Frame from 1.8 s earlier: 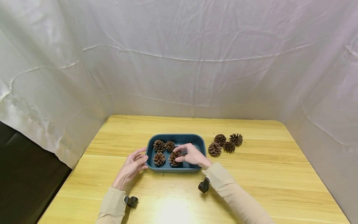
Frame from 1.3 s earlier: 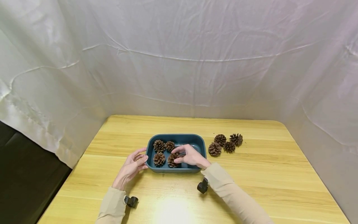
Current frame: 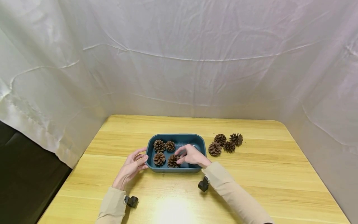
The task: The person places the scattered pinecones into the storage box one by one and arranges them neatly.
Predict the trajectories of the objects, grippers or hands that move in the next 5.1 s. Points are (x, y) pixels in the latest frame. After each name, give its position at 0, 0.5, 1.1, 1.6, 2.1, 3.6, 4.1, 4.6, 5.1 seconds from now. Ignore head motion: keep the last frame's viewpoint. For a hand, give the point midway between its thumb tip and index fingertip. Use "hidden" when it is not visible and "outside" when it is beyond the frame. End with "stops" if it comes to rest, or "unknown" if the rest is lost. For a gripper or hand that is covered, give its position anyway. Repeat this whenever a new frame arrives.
right hand: (176, 159) (175, 158) (173, 158) (174, 157) (174, 157) (182, 150) (189, 144) (198, 140) (210, 137)

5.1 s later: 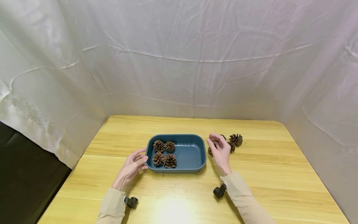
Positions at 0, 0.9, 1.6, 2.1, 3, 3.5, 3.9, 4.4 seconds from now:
right hand: (210, 138) (216, 140) (215, 142) stops

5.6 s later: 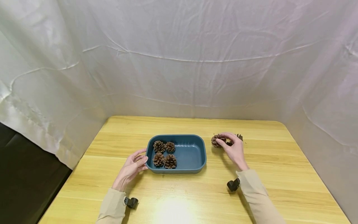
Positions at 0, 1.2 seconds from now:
brown pinecone: (218, 141) (213, 130)
right hand: (219, 137) (215, 128)

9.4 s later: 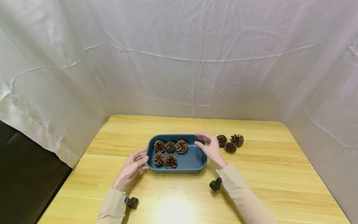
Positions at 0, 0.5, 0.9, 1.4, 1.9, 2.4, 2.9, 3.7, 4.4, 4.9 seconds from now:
right hand: (196, 138) (221, 140) (233, 140) (232, 143) (232, 144) (233, 146) (234, 147) (234, 145) (232, 143) (229, 141)

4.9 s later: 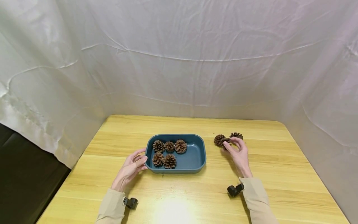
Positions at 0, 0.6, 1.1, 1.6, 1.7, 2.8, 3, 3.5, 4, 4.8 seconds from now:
dark brown pinecone: (227, 143) (224, 143) (218, 143) (211, 143) (210, 143) (196, 148) (194, 148) (190, 151) (187, 154) (185, 158)
right hand: (228, 141) (225, 139) (220, 139) (214, 140) (213, 141) (198, 146) (196, 147) (191, 149) (188, 152) (184, 157)

